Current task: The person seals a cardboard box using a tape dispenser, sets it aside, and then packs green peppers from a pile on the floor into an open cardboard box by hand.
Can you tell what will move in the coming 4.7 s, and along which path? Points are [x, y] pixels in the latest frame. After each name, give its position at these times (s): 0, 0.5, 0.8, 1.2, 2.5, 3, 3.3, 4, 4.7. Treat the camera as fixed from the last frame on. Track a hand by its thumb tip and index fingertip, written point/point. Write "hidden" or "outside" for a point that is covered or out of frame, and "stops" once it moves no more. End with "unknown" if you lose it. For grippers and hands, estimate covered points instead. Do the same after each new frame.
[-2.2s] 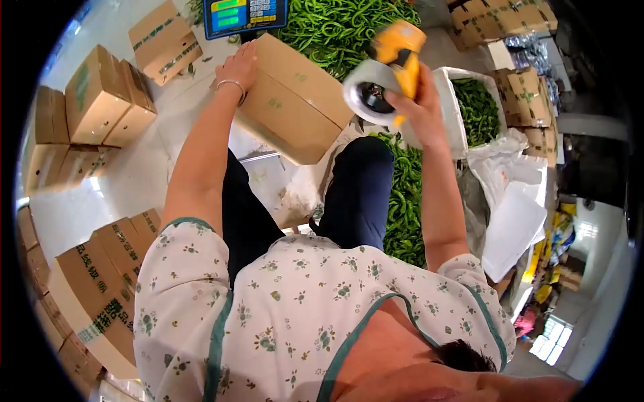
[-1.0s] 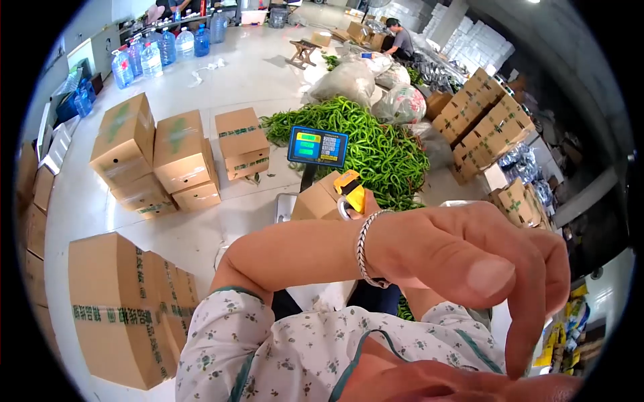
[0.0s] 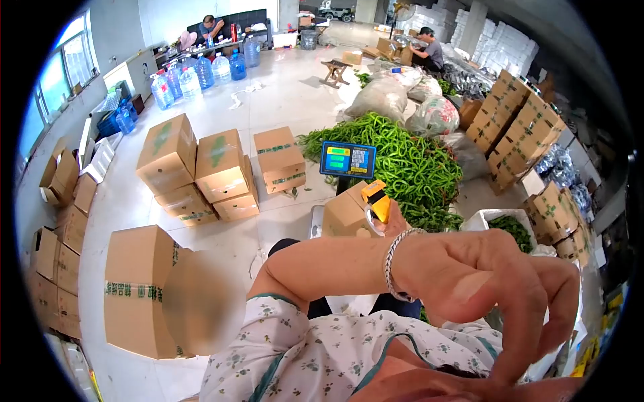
cardboard box with green markings: [348, 214] [348, 214] [348, 214] [348, 214] [363, 244] [360, 233] [361, 223] [372, 231] [369, 234]
yellow tape dispenser: [376, 204] [381, 206] [379, 205] [367, 200] [363, 193] [366, 191] [367, 192] [415, 248] [394, 272]
left hand: [496, 314]/[492, 388] [348, 175]/[349, 180] [368, 189]/[371, 192] [360, 185]/[362, 188] [338, 220]/[336, 224] [336, 209]/[338, 211] [355, 180]/[358, 189] [369, 190]/[369, 183] [371, 189]/[371, 184]
right hand: [373, 226]/[386, 204] [377, 224]/[389, 202] [375, 226]/[387, 206] [369, 220]/[377, 198] [368, 213]/[369, 195] [368, 213]/[370, 196] [369, 213]/[370, 195] [418, 270]/[419, 249] [390, 286]/[390, 270]

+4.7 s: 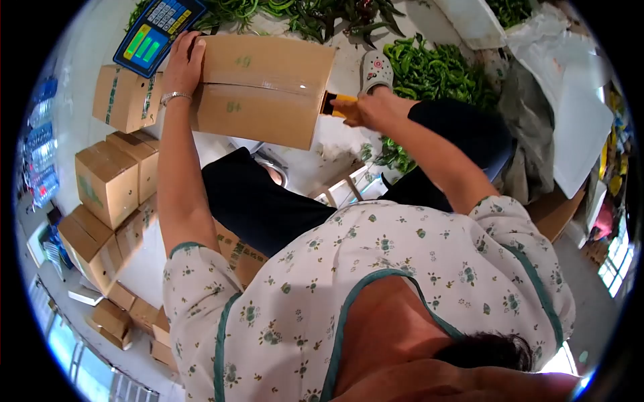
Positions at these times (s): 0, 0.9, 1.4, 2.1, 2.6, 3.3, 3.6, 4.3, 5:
yellow tape dispenser: [340, 106] [352, 142] stops
left hand: [200, 42]/[197, 32] [175, 50]/[161, 42] [153, 154]/[154, 139] [175, 181]/[177, 160] unknown
right hand: [350, 123]/[334, 101] [339, 99]/[340, 95] [488, 124]/[451, 135] [487, 107]/[445, 87] [469, 103]/[425, 80] [464, 109]/[427, 87] [455, 115]/[417, 95] [426, 122]/[381, 104] [379, 112]/[344, 106]

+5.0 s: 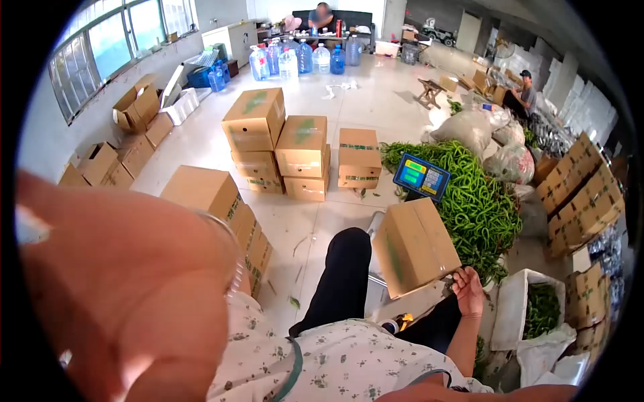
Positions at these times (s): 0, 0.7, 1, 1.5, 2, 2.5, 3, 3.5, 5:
left hand: [132, 317]/[75, 273] [394, 237]/[397, 230] [379, 222]/[382, 210] [373, 233]/[379, 223] [375, 235]/[377, 232] [435, 130]/[427, 113] [472, 169]/[472, 144] [482, 228]/[497, 206] [434, 245]/[435, 220]
right hand: [477, 275]/[468, 269] [476, 273]/[468, 267] [471, 280]/[471, 278] [483, 275]/[474, 274] [483, 276]/[475, 274] [483, 276]/[474, 275] [485, 279]/[477, 276] [480, 270]/[472, 267] [443, 258]/[453, 262]

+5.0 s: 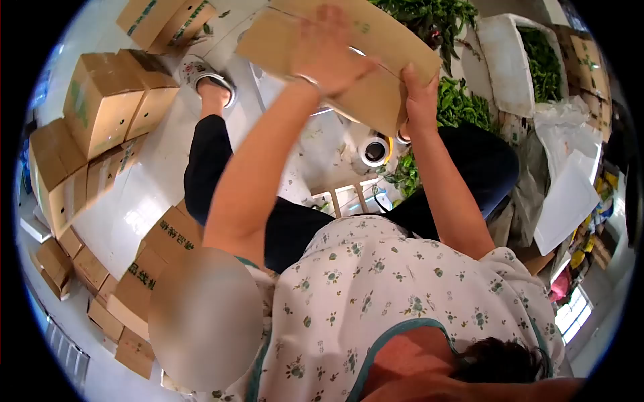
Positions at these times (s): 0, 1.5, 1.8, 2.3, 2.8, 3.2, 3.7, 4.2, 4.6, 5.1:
cardboard box with green markings: [342, 58] [394, 173] [409, 218] [421, 215] [369, 189] [378, 152] [340, 73] [359, 82] [364, 75] [359, 64]
left hand: [373, 57]/[341, 8] [114, 287]/[145, 211] [176, 310]/[202, 235] [186, 313]/[168, 234] [205, 244]/[201, 192] [250, 203]/[263, 155] [301, 151]/[286, 123] [346, 105]/[342, 96] [355, 93]/[349, 79] [344, 94]/[338, 78]
right hand: [404, 67]/[420, 58] [595, 273]/[612, 164] [587, 262]/[579, 154] [566, 237]/[544, 161] [463, 234]/[478, 170] [436, 184]/[440, 157] [386, 124]/[400, 103] [552, 159]/[544, 132] [464, 202]/[475, 202] [468, 160]/[489, 148]

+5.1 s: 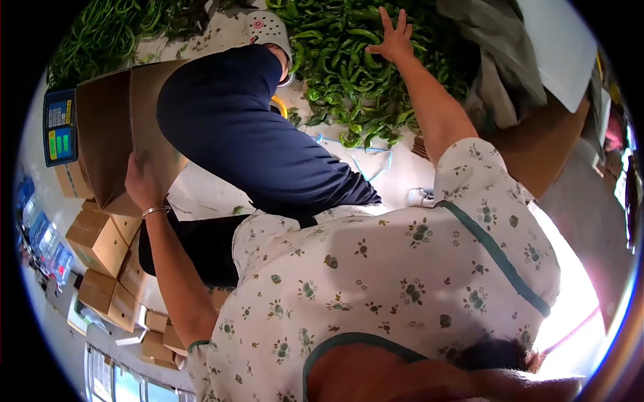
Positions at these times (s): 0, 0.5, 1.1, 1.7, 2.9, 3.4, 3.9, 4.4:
handful of green peppers: hidden hidden hidden outside [96, 300] [105, 238] [134, 247] hidden
long green pepper: hidden hidden hidden hidden hidden hidden [85, 239] [150, 340]
left hand: [145, 160]/[137, 151] [146, 168]/[137, 159] [146, 166]/[136, 159] [146, 153]/[138, 142] [149, 273]/[142, 267] [149, 261]/[143, 253] [139, 261]/[128, 252] [151, 339]/[139, 344]
right hand: [369, 45]/[382, 11] [372, 38]/[376, 14] [364, 48]/[357, 26] [419, 12]/outside [92, 266]/[65, 250] [105, 212]/[89, 200] [88, 240]/[75, 228] [164, 333]/[129, 342]

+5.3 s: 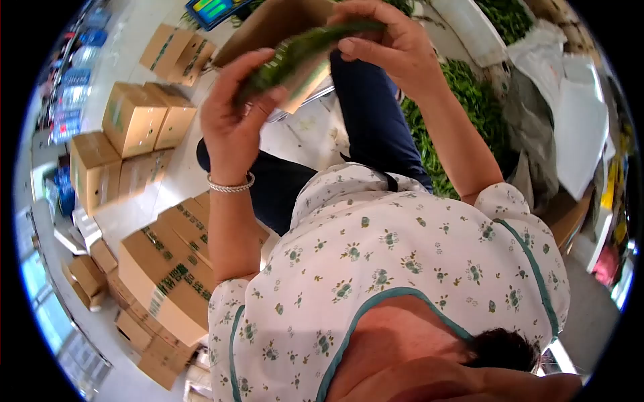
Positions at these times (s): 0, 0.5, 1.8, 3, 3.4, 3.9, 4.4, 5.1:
handful of green peppers: hidden hidden hidden [491, 122] [514, 80] outside [307, 29] hidden
long green pepper: hidden hidden hidden hidden [475, 54] [255, 18] [210, 66] [248, 21]
left hand: [274, 89]/[254, 53] [330, 35]/[329, 22] [428, 41]/[434, 40] [393, 37]/[402, 31] [334, 30]/[337, 15] [238, 43]/[234, 29] [200, 92]/[192, 80] [212, 61]/[236, 64]
right hand: [349, 40]/[342, 20] [466, 158]/[475, 156] [437, 131]/[446, 117] [496, 119]/[497, 116] [528, 76]/[519, 68] outside [287, 10]/[305, 20] outside

